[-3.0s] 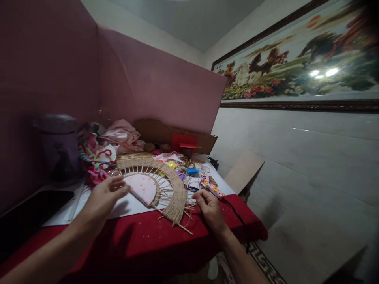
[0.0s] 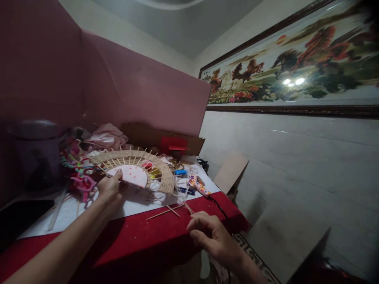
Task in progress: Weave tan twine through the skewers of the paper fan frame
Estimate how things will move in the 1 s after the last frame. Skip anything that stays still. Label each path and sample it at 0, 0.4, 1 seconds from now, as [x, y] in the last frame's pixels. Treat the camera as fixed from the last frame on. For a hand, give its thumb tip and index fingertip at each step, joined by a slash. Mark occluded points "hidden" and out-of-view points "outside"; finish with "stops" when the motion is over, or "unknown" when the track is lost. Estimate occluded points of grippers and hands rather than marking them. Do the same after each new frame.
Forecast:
paper fan frame with skewers and woven band: [134, 168] [135, 171] [136, 176]
tan twine strand: [187, 207] [177, 227] [166, 215]
right hand: [191, 233]/[189, 235] [184, 233]/[178, 234] [185, 216]/[184, 219]

